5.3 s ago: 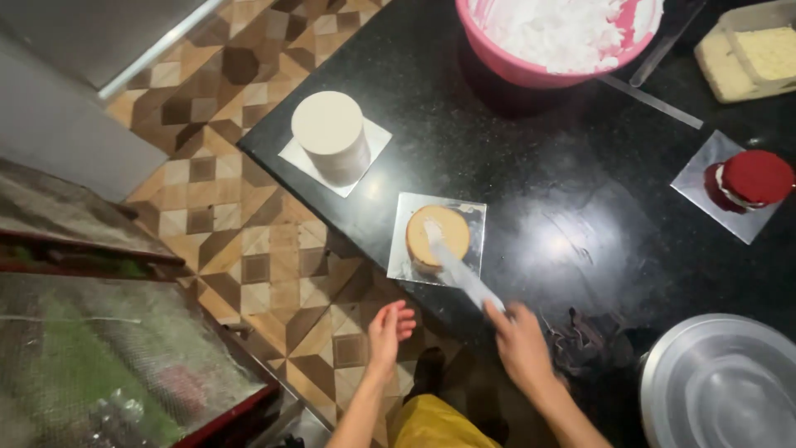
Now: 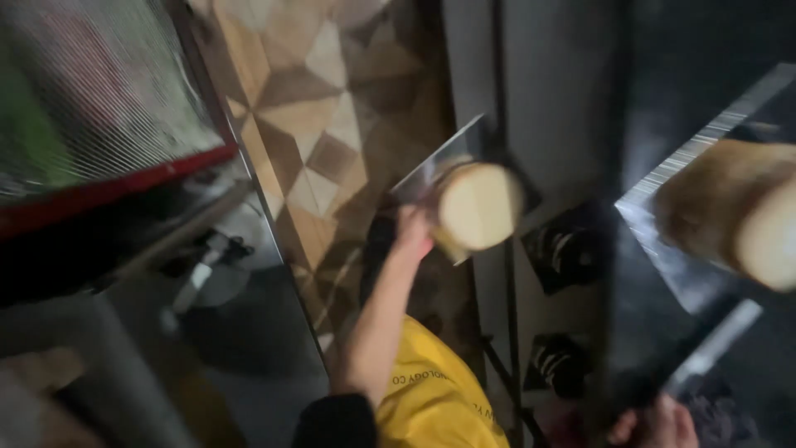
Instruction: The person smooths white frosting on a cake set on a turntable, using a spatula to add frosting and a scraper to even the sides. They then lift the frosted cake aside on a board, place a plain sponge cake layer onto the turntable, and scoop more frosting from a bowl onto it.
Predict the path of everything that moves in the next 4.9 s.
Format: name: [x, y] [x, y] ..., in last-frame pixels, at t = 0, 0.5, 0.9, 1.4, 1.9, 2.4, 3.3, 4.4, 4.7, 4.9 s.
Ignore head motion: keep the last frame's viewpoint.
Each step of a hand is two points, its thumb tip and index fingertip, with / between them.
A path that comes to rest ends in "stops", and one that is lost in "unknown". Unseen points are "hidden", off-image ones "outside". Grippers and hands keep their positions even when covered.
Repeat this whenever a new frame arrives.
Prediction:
long metal icing spatula: hidden [643, 432] outside outside outside outside outside outside outside outside
round silver cake turntable: hidden [702, 385] [702, 385] [702, 385] [702, 385] [702, 385] [702, 385] [702, 385] [725, 390] [725, 368]
wide plain layered sponge cake: [475, 207] [467, 240] [791, 435] outside outside outside outside outside stops
square silver cake board: [454, 180] [628, 394] outside outside outside outside stops
left hand: [429, 190]/[439, 201] [421, 252]/[433, 236] outside outside [755, 229]/[741, 225] outside outside outside [729, 386]/[710, 392] [703, 377]/[687, 379]

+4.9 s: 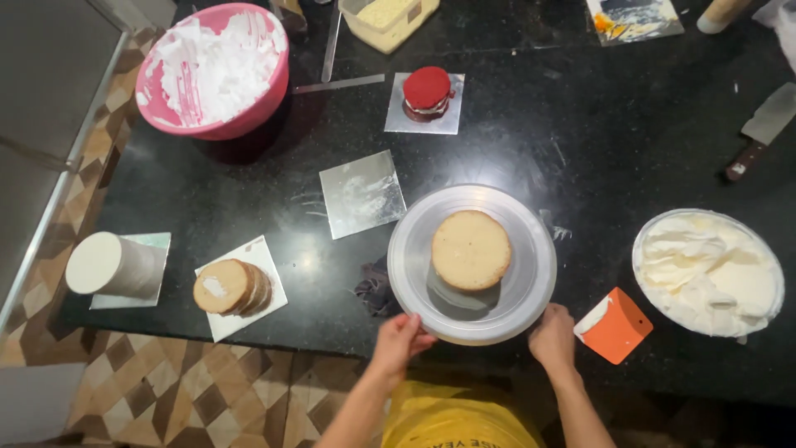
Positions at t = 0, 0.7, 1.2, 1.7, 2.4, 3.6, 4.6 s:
long metal icing spatula: [566, 359] [552, 329] stops
round silver cake turntable: [471, 264] [456, 259] stops
wide plain layered sponge cake: [470, 251] [449, 240] [460, 242] [476, 244] stops
left hand: [415, 314]/[424, 319] [447, 263]/[429, 197] [415, 223]/[421, 202] [422, 229]/[425, 208] [417, 234]/[412, 211] [484, 364]/[492, 356] [350, 293]/[341, 264]
right hand: [543, 314]/[539, 299] [449, 250]/[449, 200] [482, 228]/[481, 210] [512, 216]/[501, 203] [507, 230]/[498, 214] [595, 332]/[600, 297] [309, 337]/[298, 264]

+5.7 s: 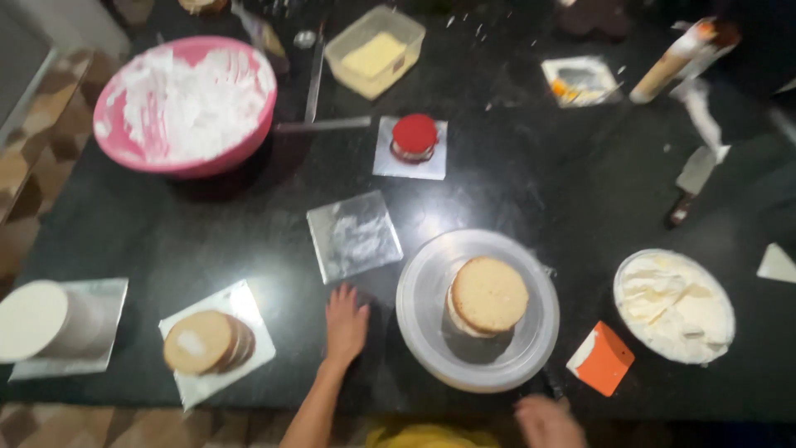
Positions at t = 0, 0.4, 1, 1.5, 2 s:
long metal icing spatula: [555, 387] [485, 349] [379, 290] [472, 377] [712, 399]
dark crumpled cloth: [347, 315] [369, 353] [399, 328] [331, 303] [331, 303]
left hand: [364, 309]/[357, 291] [388, 360]/[388, 333] [377, 299]/[374, 292] [306, 315]/[282, 298] [592, 342]/[607, 351]
right hand: [514, 417]/[513, 404] [564, 421]/[574, 386] [423, 390]/[421, 367] [516, 443]/[508, 431] outside

